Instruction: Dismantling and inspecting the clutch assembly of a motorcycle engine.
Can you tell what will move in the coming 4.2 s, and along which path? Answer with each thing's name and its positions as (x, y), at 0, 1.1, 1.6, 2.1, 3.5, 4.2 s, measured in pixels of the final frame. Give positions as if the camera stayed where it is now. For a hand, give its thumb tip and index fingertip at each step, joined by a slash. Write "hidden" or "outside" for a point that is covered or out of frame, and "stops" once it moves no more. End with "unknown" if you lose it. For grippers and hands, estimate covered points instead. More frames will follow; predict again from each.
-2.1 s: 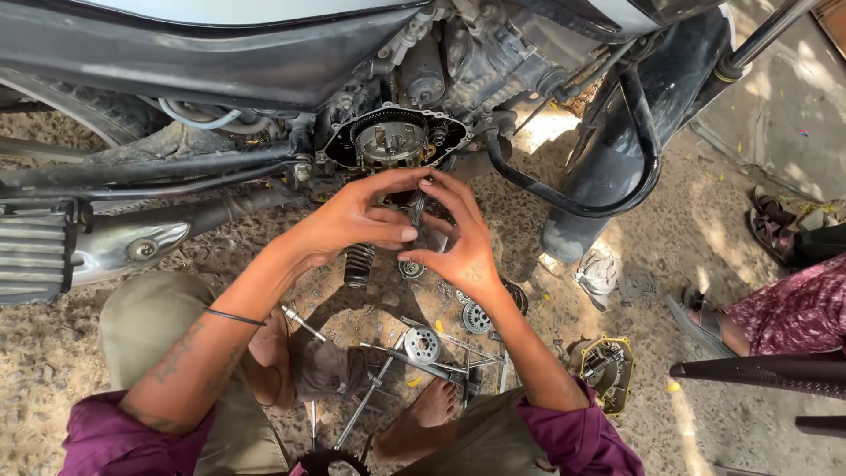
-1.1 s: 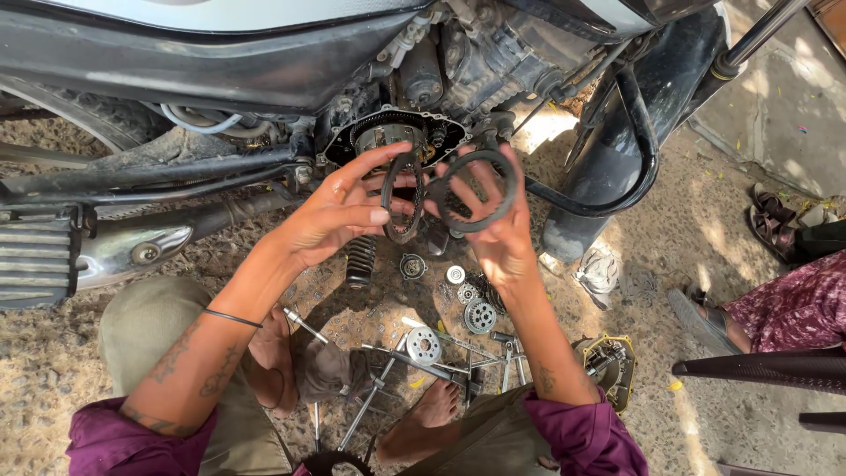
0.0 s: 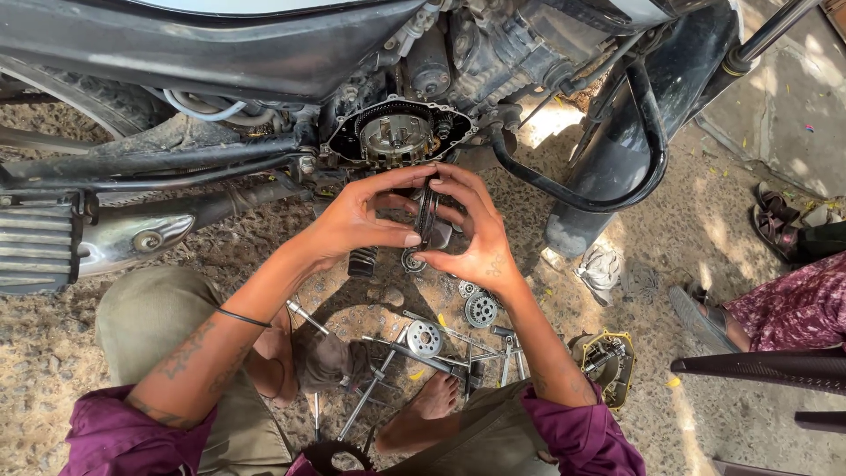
dark clutch plate rings: (426, 213) (429, 217) (430, 216) (430, 203) (419, 254) (416, 252)
left hand: (414, 242)/(430, 167) (421, 245)/(433, 170) (415, 242)/(431, 171) (411, 233)/(420, 162) (408, 281)/(427, 211) (414, 280)/(423, 208)
right hand: (415, 260)/(432, 185) (420, 262)/(431, 186) (428, 262)/(443, 185) (435, 255)/(455, 171) (416, 290)/(422, 226) (415, 286)/(420, 219)

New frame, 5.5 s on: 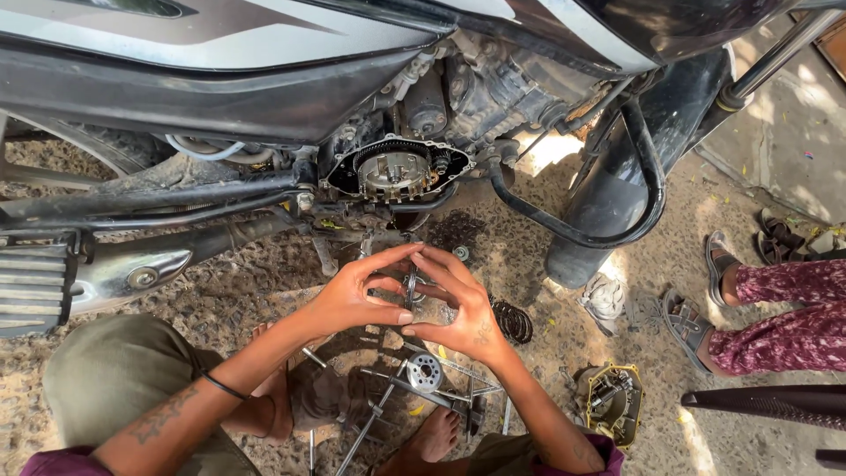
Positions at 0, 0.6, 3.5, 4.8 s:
dark clutch plate rings: (411, 287) (411, 272) hidden (380, 293)
left hand: (404, 319)/(417, 245) (396, 299)/(410, 228) (415, 289)/(426, 233) (346, 307)/(385, 241)
right hand: (407, 333)/(414, 257) (419, 322)/(433, 240) (436, 291)/(430, 239) (399, 353)/(399, 316)

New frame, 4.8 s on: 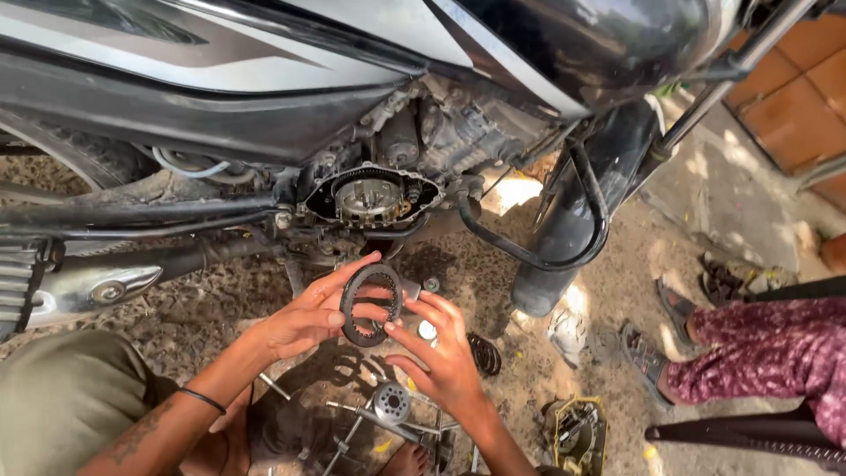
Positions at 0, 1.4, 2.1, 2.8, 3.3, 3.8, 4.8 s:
dark clutch plate rings: (371, 305) (405, 345) stops
left hand: (341, 316)/(375, 257) (391, 332)/(413, 308) (395, 327)/(419, 314) (393, 329)/(415, 313) (394, 333)/(415, 311) (391, 326)/(414, 312) (387, 312)/(404, 320)
right hand: (388, 365)/(389, 326) (417, 336)/(421, 316) (416, 336)/(417, 321) (414, 329)/(412, 317) stops

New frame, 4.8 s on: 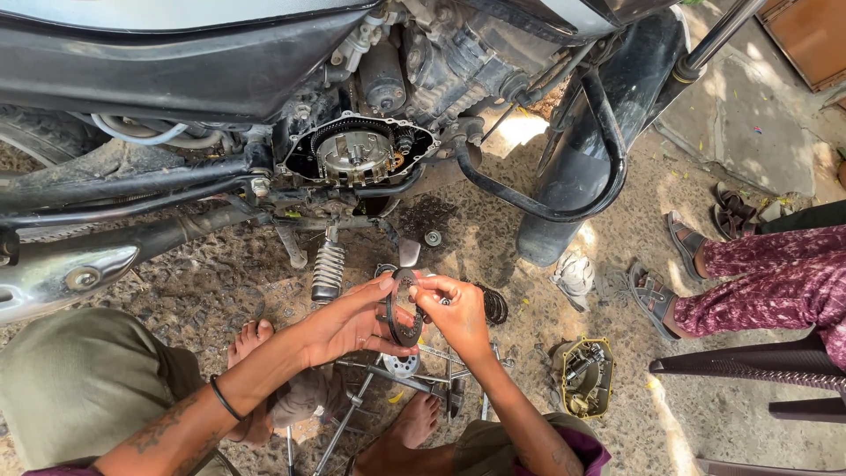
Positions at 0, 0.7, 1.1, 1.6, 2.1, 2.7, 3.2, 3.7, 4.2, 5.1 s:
dark clutch plate rings: (404, 307) (402, 306) (399, 306) (400, 309) (402, 308) (480, 279) (494, 295) (502, 298) stops
silver clutch pressure plate with posts: (400, 360) (400, 360) (400, 360) (400, 360) (400, 360) (400, 360) (400, 360) (400, 360) (423, 365) (436, 333)
silver splined clutch hub: hidden hidden hidden hidden hidden (469, 311) (469, 311) (476, 309) (473, 318) (485, 290)
left hand: (386, 280)/(405, 286) (386, 281)/(415, 273) (387, 281)/(413, 270) (386, 281)/(413, 272) (386, 285)/(411, 271) (406, 302)/(414, 268) (401, 312)/(412, 291) (409, 308)/(418, 293) (419, 370)/(422, 349) (423, 305)/(446, 304)
right hand: (415, 291)/(413, 283) (416, 289)/(413, 281) (415, 289)/(412, 280) (417, 289)/(412, 281) (417, 291)/(414, 281) (480, 276)/(483, 269) (496, 293)/(495, 299) (468, 307)/(483, 311) (455, 315)/(483, 315) (468, 292)/(487, 262)

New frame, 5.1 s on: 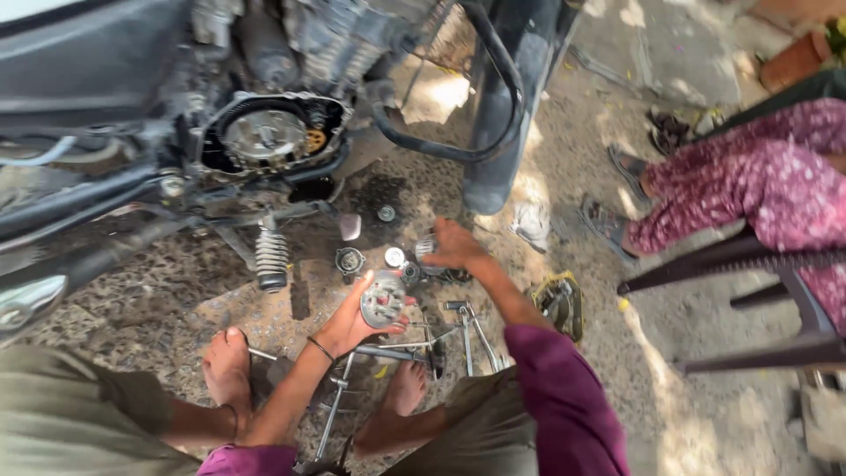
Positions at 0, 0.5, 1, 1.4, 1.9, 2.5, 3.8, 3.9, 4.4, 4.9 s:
silver clutch pressure plate with posts: (383, 300) (331, 267) (331, 264) (314, 263) (301, 267) (311, 284) (301, 275) (304, 276) (297, 273) (312, 270)
silver splined clutch hub: (428, 251) (385, 204) (353, 191) (315, 215) (275, 229) (287, 258) (288, 247) (292, 248) (283, 247) (280, 241)
left hand: (371, 278)/(397, 274) (310, 239)/(337, 227) (310, 251)/(331, 235) (284, 252)/(320, 226) (269, 248)/(316, 227) (288, 250)/(338, 252) (269, 247)/(317, 229) (271, 248)/(320, 230) (267, 250)/(313, 231) (310, 287)/(316, 224)
right hand: (424, 260)/(439, 228) (412, 215)/(404, 207) (401, 228)/(376, 226) (357, 292)/(336, 258) (329, 326)/(328, 235) (334, 325)/(309, 254) (334, 317)/(319, 271) (336, 316)/(320, 273) (330, 322)/(318, 268) (342, 323)/(327, 254)

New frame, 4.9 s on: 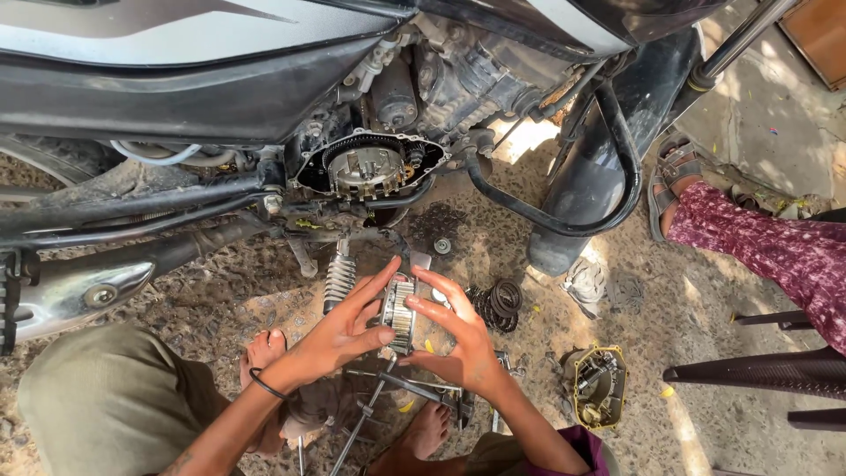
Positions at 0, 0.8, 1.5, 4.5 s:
silver clutch pressure plate with posts: (389, 312) (393, 302) (363, 294) hidden
silver splined clutch hub: (402, 313) (406, 302) (375, 305) hidden
left hand: (387, 332)/(396, 262) (400, 337)/(402, 260) (339, 317)/(354, 258) unknown

